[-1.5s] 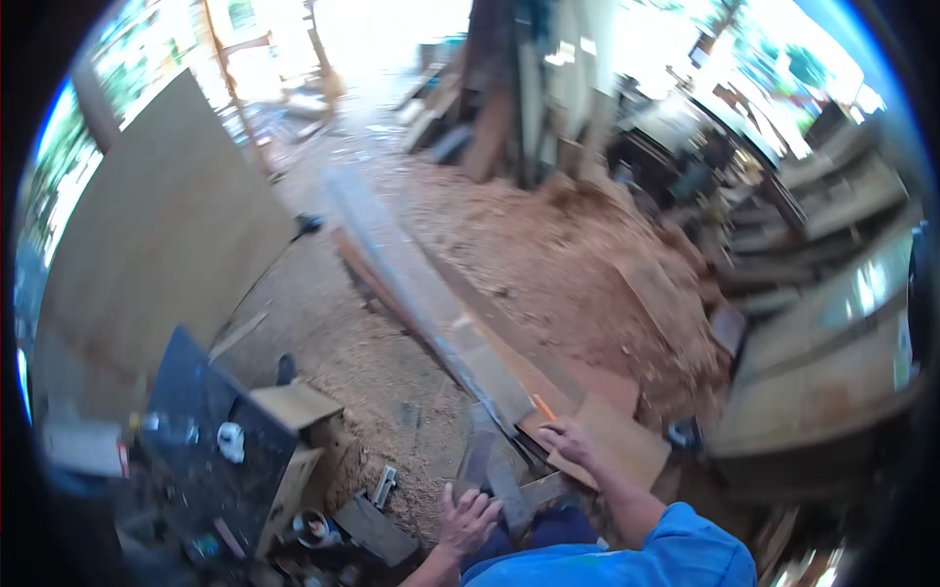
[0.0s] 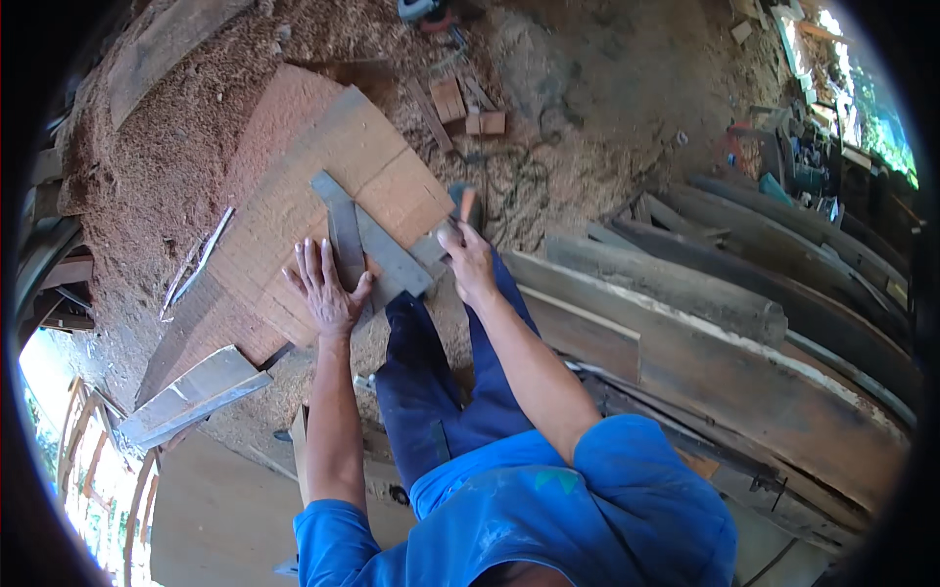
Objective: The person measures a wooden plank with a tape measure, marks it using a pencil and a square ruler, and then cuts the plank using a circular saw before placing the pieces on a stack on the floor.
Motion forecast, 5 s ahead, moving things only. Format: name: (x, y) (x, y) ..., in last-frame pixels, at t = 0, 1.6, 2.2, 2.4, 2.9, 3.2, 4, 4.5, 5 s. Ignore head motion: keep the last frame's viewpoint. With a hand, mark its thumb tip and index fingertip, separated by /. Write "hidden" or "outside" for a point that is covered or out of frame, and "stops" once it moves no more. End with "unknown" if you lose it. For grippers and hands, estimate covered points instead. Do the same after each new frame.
red and grey circular saw: (427, 13) (427, 13) outside outside (576, 178) (550, 371) (529, 398) (448, 340) (453, 330)
left hand: (370, 276)/(326, 243) (376, 302)/(349, 270) (376, 313)/(347, 280) (384, 301)/(361, 269) (391, 265)/(368, 225) (376, 270)/(350, 229) (359, 261)/(333, 222) (359, 264)/(333, 224) (355, 267)/(331, 230)
right hand: (442, 234)/(443, 219) (423, 203)/(417, 203) (429, 39)/(428, 28) (454, 30)/(450, 21) (536, 229)/(523, 182) (510, 392)/(512, 346) (523, 430)/(543, 404) (468, 371)/(475, 338) (469, 369)/(474, 335)

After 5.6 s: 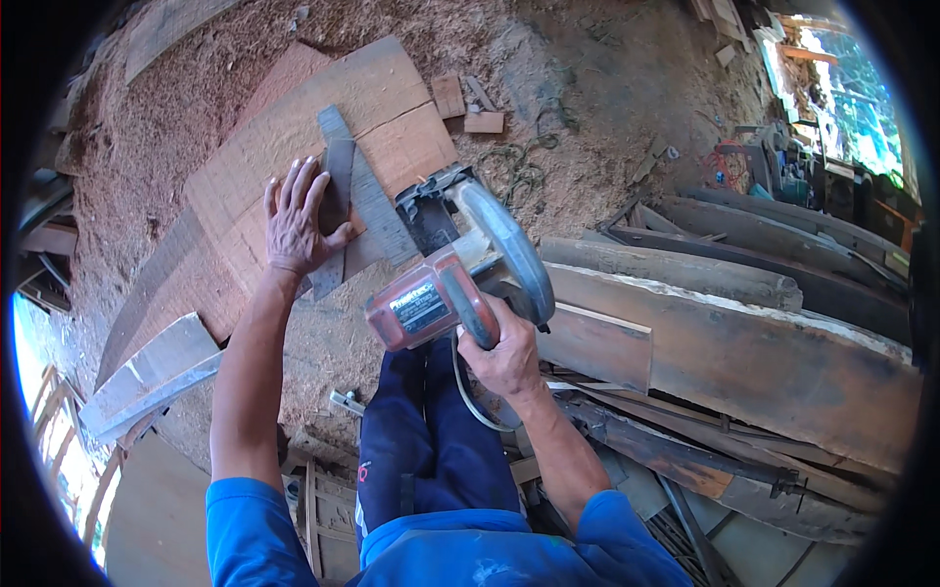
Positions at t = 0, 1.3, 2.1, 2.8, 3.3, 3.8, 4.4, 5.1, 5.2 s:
red and grey circular saw: (461, 269) (445, 223) (431, 191) (415, 169) (402, 149) (392, 130) (369, 101) (364, 91) (364, 91)
left hand: (345, 226)/(324, 171) (350, 231)/(327, 169) (349, 235)/(329, 173) (340, 228)/(327, 176) (343, 234)/(330, 180) (350, 239)/(328, 182) (355, 249)/(345, 197) (349, 251)/(330, 193) (348, 255)/(328, 195)
right hand: (462, 333)/(471, 295) (429, 304)/(447, 271) (416, 283)/(433, 247) (398, 260)/(418, 225) (391, 232)/(405, 205) (378, 205)/(394, 183) (355, 171)/(372, 147) (321, 122)/(346, 104) (315, 119)/(339, 100)

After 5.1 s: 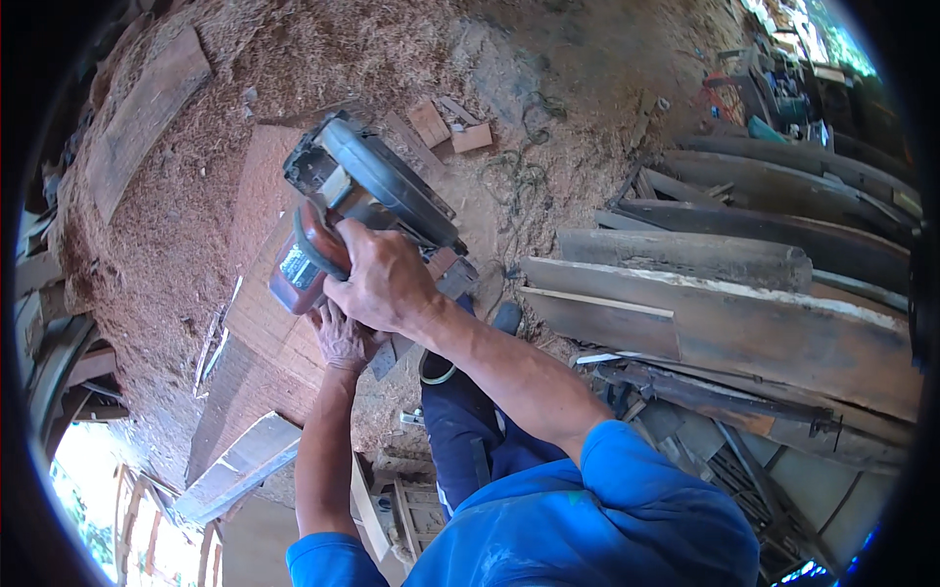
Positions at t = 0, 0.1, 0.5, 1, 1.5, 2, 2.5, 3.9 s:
red and grey circular saw: (352, 208) (356, 204) (349, 192) (328, 177) (248, 181) (387, 48) (486, 58) (442, 66)
left hand: (389, 324)/(354, 281) (389, 326)/(352, 281) (379, 317)/(346, 276) (390, 325)/(345, 281) (396, 315)/(351, 273) (403, 326)/(366, 284) (403, 337)/(367, 302) (407, 326)/(373, 280)
right hand: (331, 271)/(344, 243) (324, 269)/(337, 241) (296, 251)/(315, 226) (275, 245)/(298, 206) (300, 228)/(305, 156) (435, 74)/(419, 42) (524, 134)/(501, 124) (503, 239)/(510, 237)

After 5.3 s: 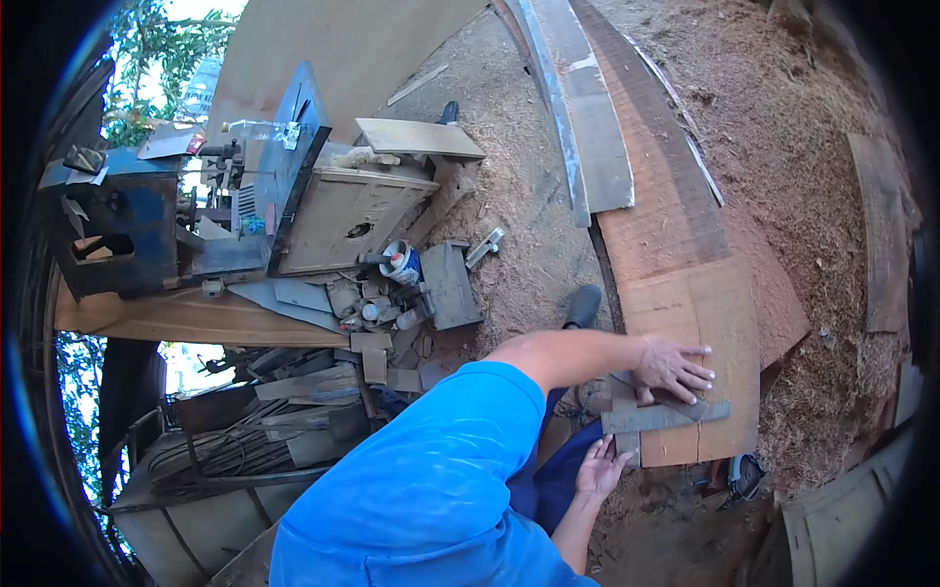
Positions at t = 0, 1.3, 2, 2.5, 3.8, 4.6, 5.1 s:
metal try squares: (654, 412) (481, 165) (320, 169) hidden hidden hidden hidden
short wide brown board: (690, 360) (690, 360) (710, 363) (710, 362) (749, 302) (742, 272) (749, 279)
left hand: (644, 404)/(691, 405) (474, 180)/(449, 172) (309, 185)/(299, 179) (386, 234)/(389, 226) (746, 290)/(722, 241) (577, 125)/(528, 123) (572, 128)/(569, 141)
right hand: (633, 456)/(624, 438) (750, 469)/(774, 464) (751, 436)/(763, 426) (743, 423)/(783, 410) (808, 329)/(802, 350) (805, 296)/(801, 319) (799, 323)/(808, 327)

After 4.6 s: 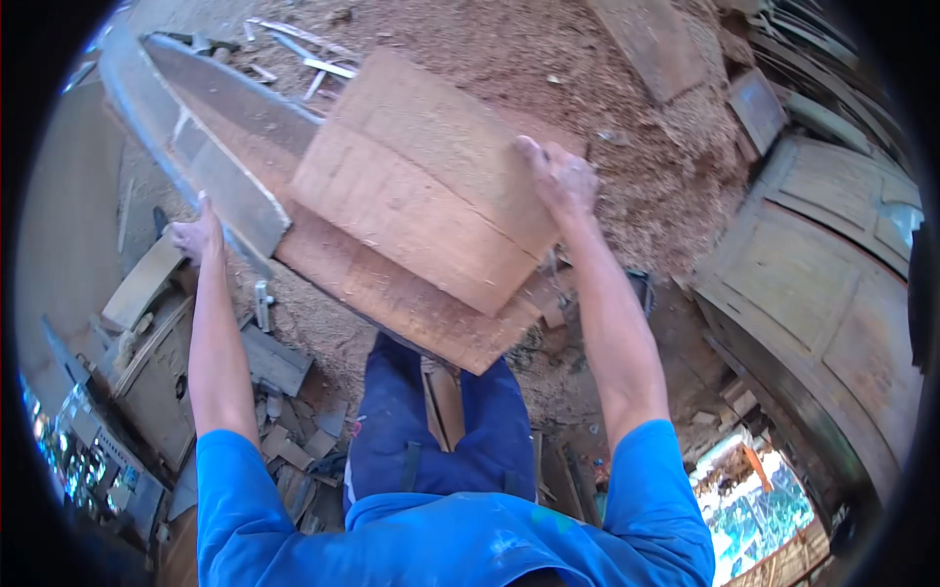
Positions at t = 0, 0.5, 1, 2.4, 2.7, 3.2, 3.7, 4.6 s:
short wide brown board: (433, 179) (447, 179) (460, 162) stops
long grey plank with blue-painted strip: (188, 147) (195, 151) (356, 201) (353, 209) (350, 200) (346, 200) (352, 200) (356, 209)
left hand: (203, 191)/(174, 228) (205, 194)/(216, 199) (465, 304)/(444, 314) (290, 171)/(282, 173) (288, 170)/(266, 175) (293, 165)/(260, 180) (301, 167)/(242, 178) (414, 220)/(357, 156)
right hand: (524, 144)/(542, 160) (538, 174)/(558, 161) (519, 170)/(545, 151) (528, 279)/(538, 272) stops

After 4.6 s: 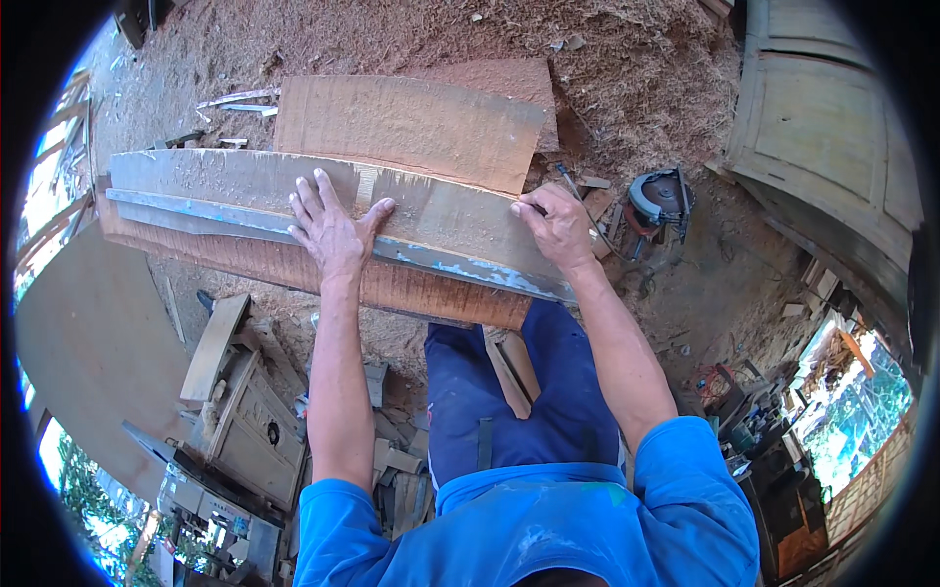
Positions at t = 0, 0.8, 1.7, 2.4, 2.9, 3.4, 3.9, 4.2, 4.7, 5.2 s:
red and grey circular saw: (656, 205) (656, 205) (656, 205) (656, 205) (665, 204) (694, 364) (747, 400) (658, 310) (620, 293) (612, 298)
short wide brown board: (408, 135) (408, 135) (428, 128) (448, 128) stops
long grey plank with blue-painted strip: (341, 217) (362, 210) (377, 210) (388, 223) stops
left hand: (390, 203)/(314, 174) (379, 204)/(311, 172) (400, 201)/(322, 168) (355, 219)/(298, 180) (345, 211)/(289, 177) (396, 196)/(324, 164) (402, 182)/(332, 153) (403, 174)/(333, 147) (412, 184)/(330, 154) (400, 181)/(329, 153)
right hand: (518, 208)/(525, 203) (508, 211)/(518, 202) (520, 183)/(501, 170) (605, 229)/(609, 225) (630, 220)/(633, 206) (676, 399)/(678, 374) (730, 418)/(765, 404) (676, 366)/(685, 332) (667, 352)/(657, 318) (644, 352)/(645, 325)

